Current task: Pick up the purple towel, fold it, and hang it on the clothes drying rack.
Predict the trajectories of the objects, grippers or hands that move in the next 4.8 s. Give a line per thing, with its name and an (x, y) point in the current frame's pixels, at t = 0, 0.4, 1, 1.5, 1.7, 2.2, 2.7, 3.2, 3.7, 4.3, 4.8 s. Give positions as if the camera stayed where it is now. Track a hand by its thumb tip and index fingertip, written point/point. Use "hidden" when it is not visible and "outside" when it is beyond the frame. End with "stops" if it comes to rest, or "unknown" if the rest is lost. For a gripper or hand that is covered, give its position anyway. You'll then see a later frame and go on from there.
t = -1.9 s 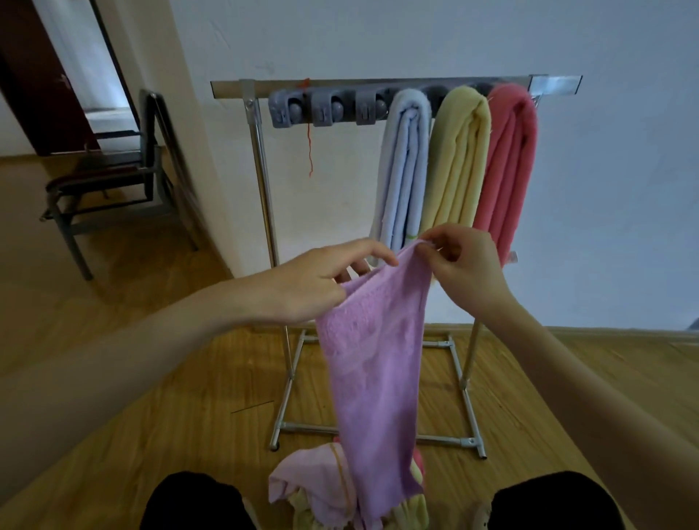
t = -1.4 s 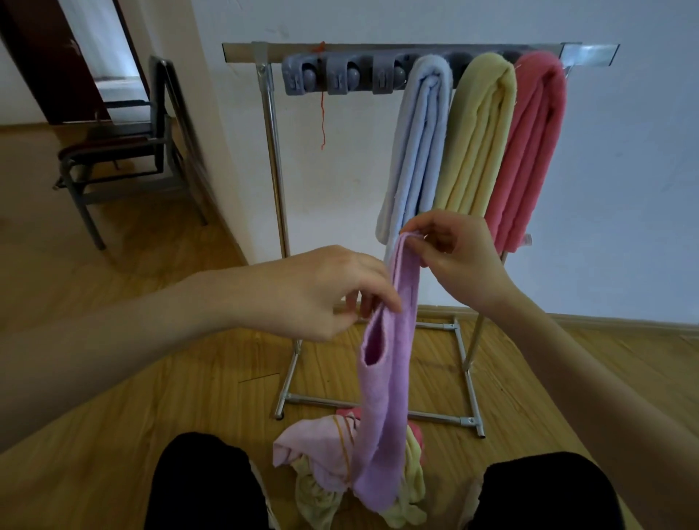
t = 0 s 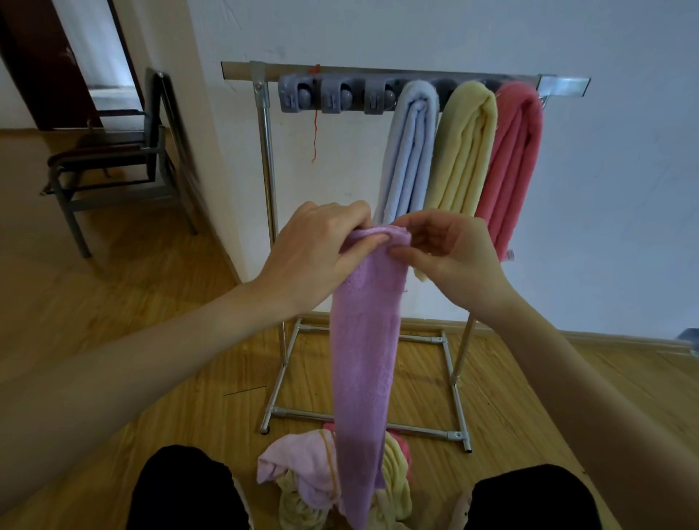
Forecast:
purple towel: (365, 361) (373, 341) (378, 344) (351, 372) (361, 380) (376, 338) (359, 254) (362, 106) (351, 143) (366, 172) (365, 187)
left hand: (388, 235)/(368, 239) (375, 249)/(353, 193) (367, 384)/(358, 379) (378, 332)/(375, 342) (396, 332)/(398, 342) (358, 315)/(354, 321) (323, 220)/(344, 237) (317, 106)/(335, 94) (349, 82)/(360, 36) (354, 110)/(373, 77) (361, 138)/(375, 110)
right hand: (392, 251)/(391, 228) (397, 221)/(400, 205) (451, 225)/(456, 221) (420, 373)/(427, 358) (393, 331)/(371, 326) (410, 314)/(417, 316) (425, 254)/(386, 256) (404, 120)/(384, 115) (385, 122)/(396, 74) (376, 164)/(390, 120) (380, 173)/(380, 142)

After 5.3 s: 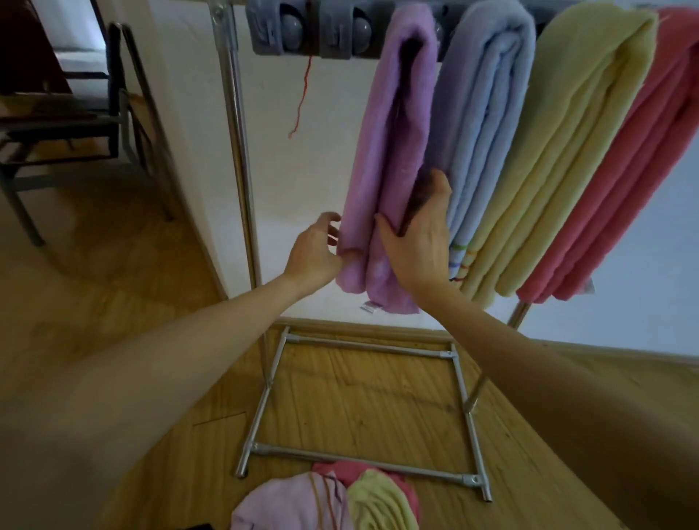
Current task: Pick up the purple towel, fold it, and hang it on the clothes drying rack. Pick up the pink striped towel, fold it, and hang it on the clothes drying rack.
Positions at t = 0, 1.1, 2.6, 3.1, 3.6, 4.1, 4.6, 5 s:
purple towel: (388, 164) (373, 261) hidden hidden hidden hidden hidden hidden
pink striped towel: (295, 505) (295, 505) (292, 520) (329, 517) (351, 510) (331, 516) (310, 504) (315, 519)
left hand: (360, 252)/(342, 224) (340, 316)/(333, 311) (326, 511)/(341, 507) (335, 494)/(327, 495) (305, 444)/(307, 449) (256, 417)/(258, 425) (231, 426)/(233, 431) (223, 437)/(222, 445)
right hand: (382, 212)/(422, 177) (385, 321)/(390, 303) outside (389, 481)/(387, 479) (422, 496)/(435, 493) outside outside outside

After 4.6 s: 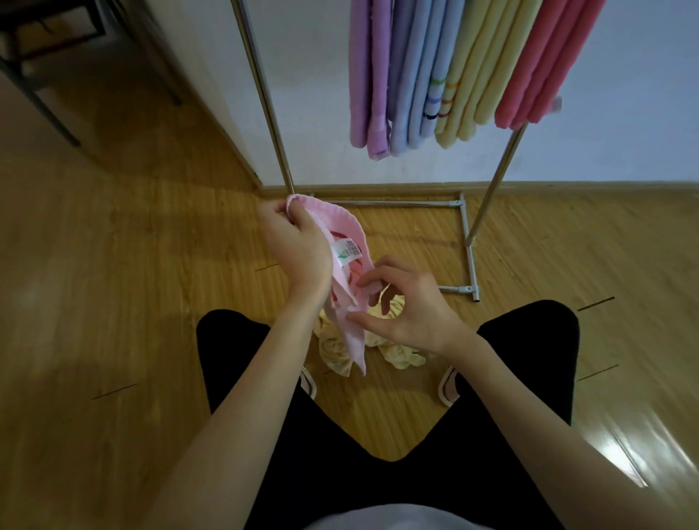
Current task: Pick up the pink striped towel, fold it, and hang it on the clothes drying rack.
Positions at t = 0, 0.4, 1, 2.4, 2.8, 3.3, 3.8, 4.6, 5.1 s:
pink striped towel: (341, 268) (345, 275) (369, 278) (404, 313) (395, 311) (381, 303) (391, 291) (359, 283) (356, 259)
left hand: (289, 199)/(290, 201) (286, 205)/(286, 208) (305, 199)/(293, 185) (384, 276)/(374, 266) (402, 208)/(399, 207) (417, 196)/(395, 198) (410, 176)/(401, 160) (370, 195)/(358, 171) (356, 303)/(348, 306)
right hand: (348, 314)/(356, 285) (367, 279)/(371, 280) (438, 207)/(439, 207) (439, 196)/(425, 187) (430, 199)/(428, 188) (416, 194)/(406, 187) (426, 169)/(418, 151) (402, 167)/(401, 168) (398, 143)/(396, 138)

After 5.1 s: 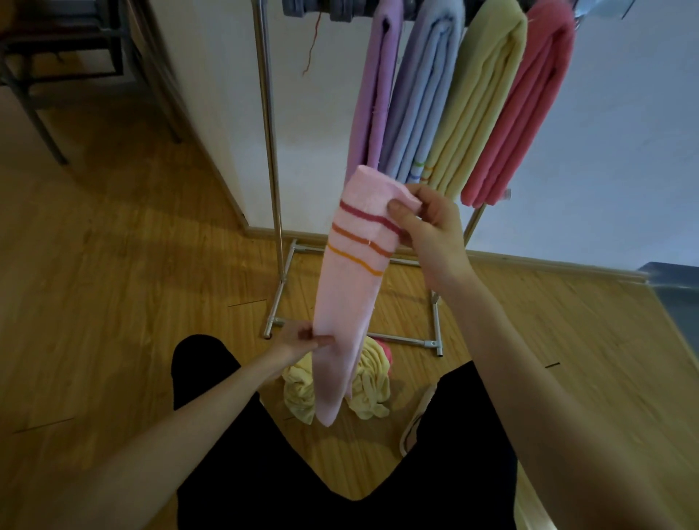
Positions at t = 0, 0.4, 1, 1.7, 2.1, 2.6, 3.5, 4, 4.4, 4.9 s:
purple towel: (375, 93) (375, 93) (375, 93) (375, 93) (375, 93) (375, 93) (375, 93) (375, 93) (375, 93) (341, 114)
pink striped towel: (349, 290) (359, 311) (386, 289) (408, 153) outside outside outside (397, 86) (398, 114) (367, 126)
left hand: (335, 339)/(328, 341) (339, 298)/(333, 308) (384, 261)/(385, 268) (341, 159)/(349, 171) (336, 72)/(358, 52) outside (354, 98)/(348, 41) (334, 148)/(328, 146) (381, 158)/(357, 148) (313, 143)/(306, 132)
right hand: (390, 205)/(389, 202) (437, 295)/(435, 294) (393, 275)/(366, 264) (435, 172)/(438, 153) (452, 38)/(408, 40) (428, 3)/outside (404, 87)/(406, 44) (398, 149)/(415, 134) (410, 155)/(416, 153) (371, 164)/(370, 154)

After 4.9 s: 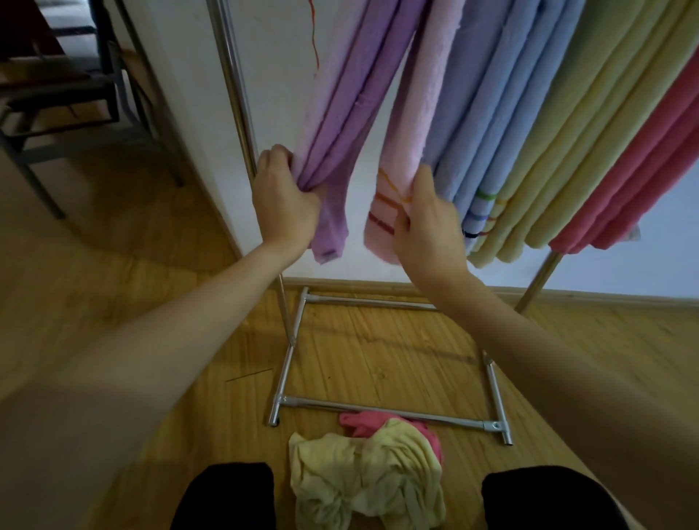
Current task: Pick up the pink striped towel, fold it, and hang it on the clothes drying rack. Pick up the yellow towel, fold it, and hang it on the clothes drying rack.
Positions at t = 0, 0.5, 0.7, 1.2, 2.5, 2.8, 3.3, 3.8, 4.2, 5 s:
pink striped towel: (413, 131) (421, 258) hidden hidden hidden hidden hidden hidden hidden hidden
yellow towel: (399, 472) (399, 472) (399, 472) (400, 465) (406, 485) (416, 514) (409, 519) outside outside outside
left hand: (310, 176)/(297, 161) (367, 251)/(360, 242) (348, 335)/(349, 318) (366, 474)/(369, 468) (398, 487)/(392, 487) (385, 493)/(374, 511) (277, 495)/(281, 513) outside (457, 517)/(471, 516) outside
right hand: (407, 203)/(405, 188) (415, 240)/(415, 235) (418, 334)/(416, 318) (426, 489)/(426, 483) (426, 486)/(424, 489) (467, 470)/(464, 485) (538, 482)/(521, 487) outside outside/(503, 488) (460, 486)/(451, 470)

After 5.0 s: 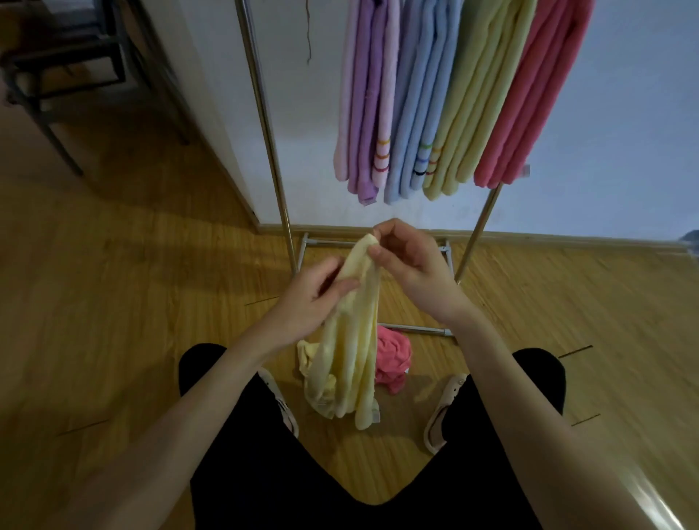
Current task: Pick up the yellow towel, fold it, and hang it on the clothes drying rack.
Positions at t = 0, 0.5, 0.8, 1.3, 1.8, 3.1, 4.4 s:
yellow towel: (349, 333) (351, 332) (356, 329) (337, 323) (340, 319) (367, 270) (381, 321)
left hand: (360, 277)/(360, 278) (310, 281)/(321, 287) (308, 257)/(318, 263) (297, 236)/(305, 234) (307, 229)/(314, 227) (290, 130)/(295, 131) (393, 254)/(385, 263)
right hand: (369, 247)/(368, 247) (416, 252)/(419, 248) (421, 293)/(424, 285) (369, 332)/(360, 334) (335, 297)/(357, 304) (438, 164)/(456, 148) (402, 198)/(411, 193)

